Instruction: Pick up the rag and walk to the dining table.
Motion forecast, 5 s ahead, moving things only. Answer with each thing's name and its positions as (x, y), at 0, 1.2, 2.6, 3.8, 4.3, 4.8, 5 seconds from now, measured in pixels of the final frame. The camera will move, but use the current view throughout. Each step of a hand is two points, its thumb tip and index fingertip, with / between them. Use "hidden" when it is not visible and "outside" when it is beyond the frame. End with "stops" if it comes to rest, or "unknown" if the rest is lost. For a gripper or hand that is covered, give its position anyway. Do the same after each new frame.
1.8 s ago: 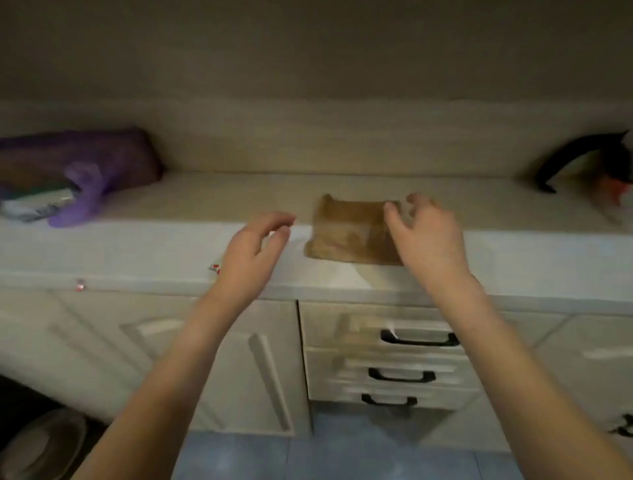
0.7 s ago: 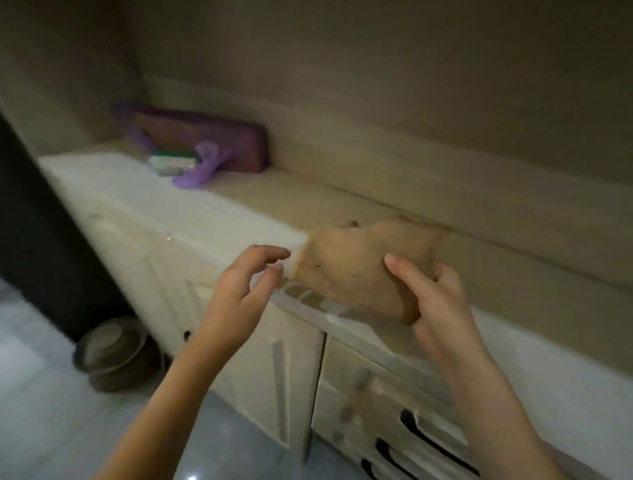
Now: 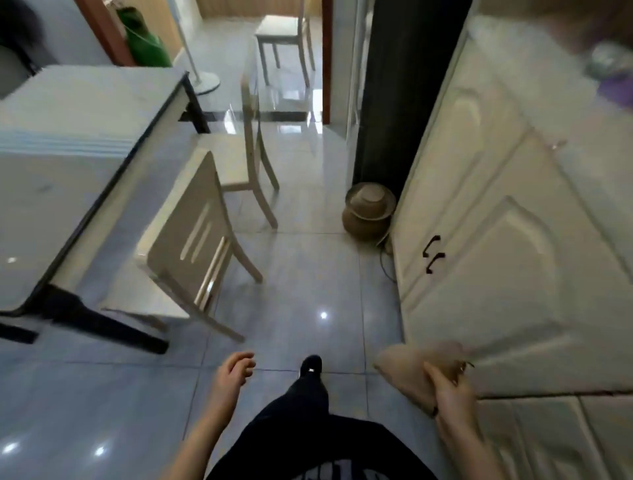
brown rag: (417, 371) (364, 134) (316, 16) outside (184, 1) (129, 7) (106, 15)
left hand: (252, 360)/(258, 360) (277, 158)/(280, 160) (269, 38)/(273, 37) (203, 15)/(205, 12) (181, 28)/(181, 24) (128, 23)/(130, 26) (123, 33)/(122, 33)
right hand: (422, 366)/(431, 361) (368, 137)/(374, 138) (320, 20)/(322, 20) outside outside/(183, 2) (127, 5)/(127, 7) (104, 12)/(104, 15)

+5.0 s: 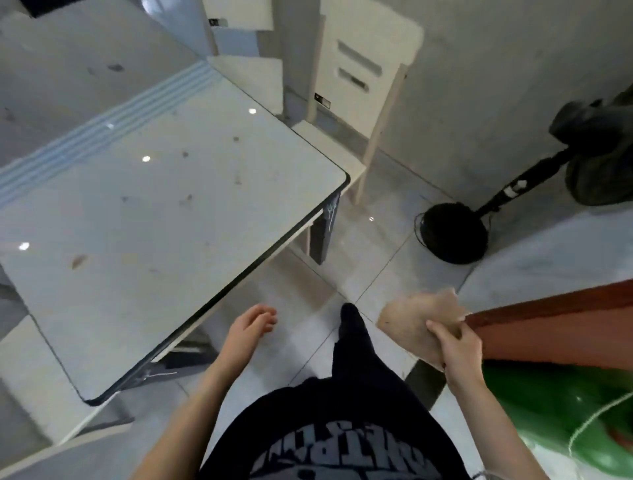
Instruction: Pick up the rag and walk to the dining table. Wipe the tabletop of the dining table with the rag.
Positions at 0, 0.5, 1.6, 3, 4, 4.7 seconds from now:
brown rag: (421, 323) (353, 160) (283, 172) (197, 93) (156, 161) (149, 148)
left hand: (268, 316)/(278, 317) (242, 242)/(239, 236) (242, 207)/(227, 197) stops
right hand: (426, 321)/(435, 317) (357, 167)/(354, 150) (278, 187)/(263, 174) (182, 103)/(180, 90) (149, 177)/(135, 162) (136, 164)/(131, 143)

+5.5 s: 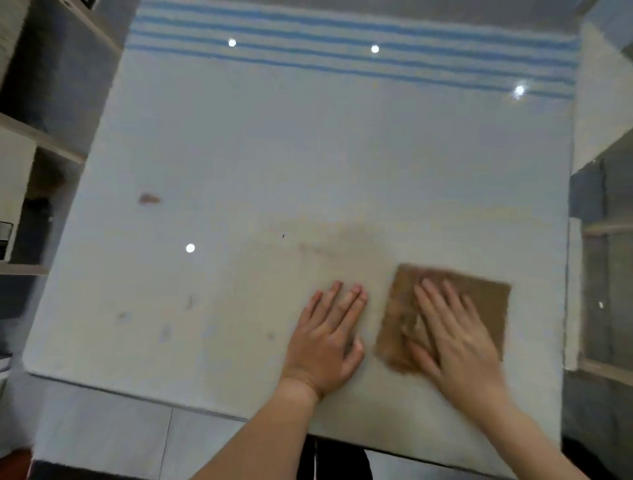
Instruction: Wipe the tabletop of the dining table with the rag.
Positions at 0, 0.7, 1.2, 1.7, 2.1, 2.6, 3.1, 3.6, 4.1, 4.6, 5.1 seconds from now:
brown rag: (445, 322) (449, 193) (466, 220) (439, 307) (367, 377) (384, 134) (341, 355) (244, 210) (232, 122) (237, 129) (129, 279)
left hand: (357, 337)/(362, 291) (355, 336)/(362, 290) (354, 333)/(358, 289) (355, 339)/(360, 294) (263, 351)/(265, 305) (236, 349)/(242, 310) stops
right hand: (409, 344)/(416, 289) (428, 190)/(436, 162) (442, 225)/(456, 189) (402, 324)/(420, 279) (335, 401)/(335, 347) (350, 138)/(374, 107) (324, 385)/(309, 334) (223, 235)/(221, 196) (201, 133)/(221, 100) (220, 145)/(217, 112) (129, 312)/(105, 292)

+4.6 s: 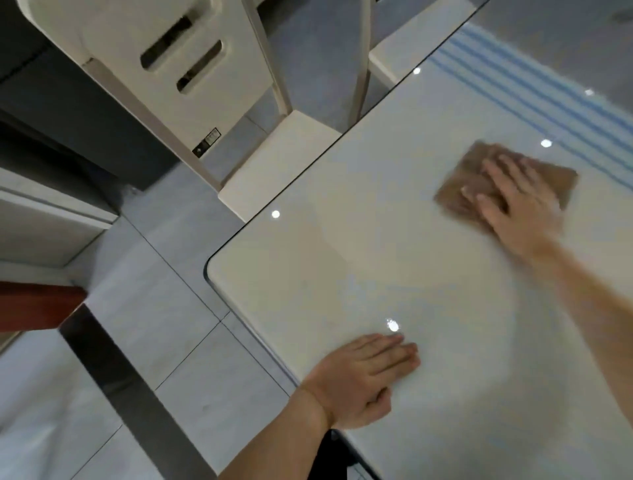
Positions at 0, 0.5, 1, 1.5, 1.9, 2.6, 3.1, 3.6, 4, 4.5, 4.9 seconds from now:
brown rag: (506, 190) (326, 256) (551, 276) (558, 321) (514, 356) (410, 270) (310, 334) (464, 140) (394, 211) (433, 154) (441, 374)
left hand: (387, 384)/(413, 354) (387, 385)/(411, 355) (386, 383)/(415, 355) (385, 384)/(412, 354) (386, 389)/(414, 359) (283, 256)/(301, 230) stops
right hand: (481, 195)/(490, 162) (312, 284)/(299, 252) (517, 278)/(535, 247) (525, 327)/(540, 289) (477, 354)/(499, 319) (379, 278)/(390, 240) (282, 355)/(286, 310) (433, 135)/(456, 116) (376, 229)/(370, 198) (401, 155)/(422, 129) (409, 367)/(432, 332)

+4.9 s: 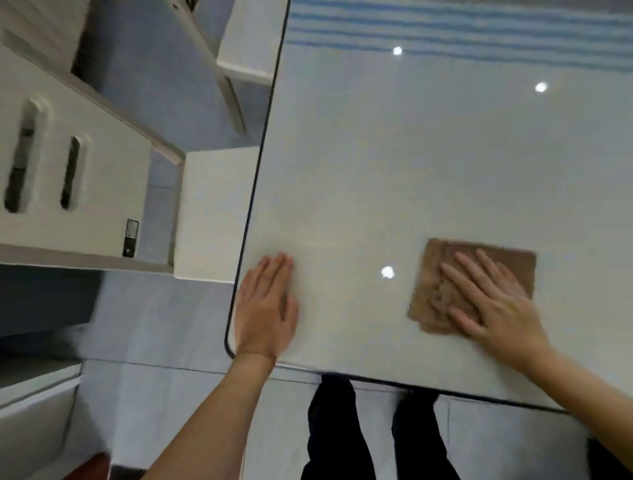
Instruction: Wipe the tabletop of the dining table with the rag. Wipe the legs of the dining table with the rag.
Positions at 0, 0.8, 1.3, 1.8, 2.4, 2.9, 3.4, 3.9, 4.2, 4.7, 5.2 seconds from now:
brown rag: (473, 288) (520, 256) (482, 295) (354, 317) (389, 300) (401, 358) (388, 350) outside outside outside (289, 403)
left hand: (289, 290)/(286, 259) (289, 295)/(288, 261) (290, 294)/(289, 260) (292, 293)/(290, 261) (290, 295)/(289, 260) (289, 295)/(289, 261) (287, 294)/(288, 260) (269, 426)/(279, 398) outside outside (232, 347)/(239, 334)
right hand: (447, 301)/(443, 262) (485, 247)/(507, 225) (452, 310)/(462, 270) (326, 331)/(328, 293) (364, 313)/(370, 275) (377, 366)/(383, 325) (420, 345)/(439, 343) outside outside outside (290, 399)/(292, 401)

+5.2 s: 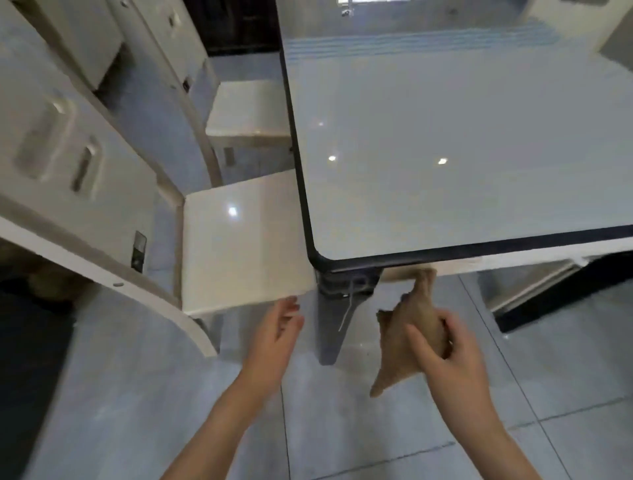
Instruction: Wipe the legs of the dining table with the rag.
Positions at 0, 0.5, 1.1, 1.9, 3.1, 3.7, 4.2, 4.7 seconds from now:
brown rag: (408, 332) (380, 312) (372, 311) (376, 305) (367, 307) (355, 308) (348, 331) (345, 337)
left hand: (298, 315)/(301, 300) (323, 298)/(327, 287) (323, 300)/(326, 289) (320, 306)/(328, 285) (316, 299)/(322, 294) (317, 297)/(324, 283) (321, 294)/(323, 287) (323, 302)/(329, 279)
right hand: (406, 329)/(413, 321) (379, 296)/(390, 294) (352, 310)/(357, 299) (362, 299)/(358, 294) (358, 308)/(344, 298) (345, 306)/(331, 300) (343, 332)/(326, 327) (334, 337)/(322, 337)

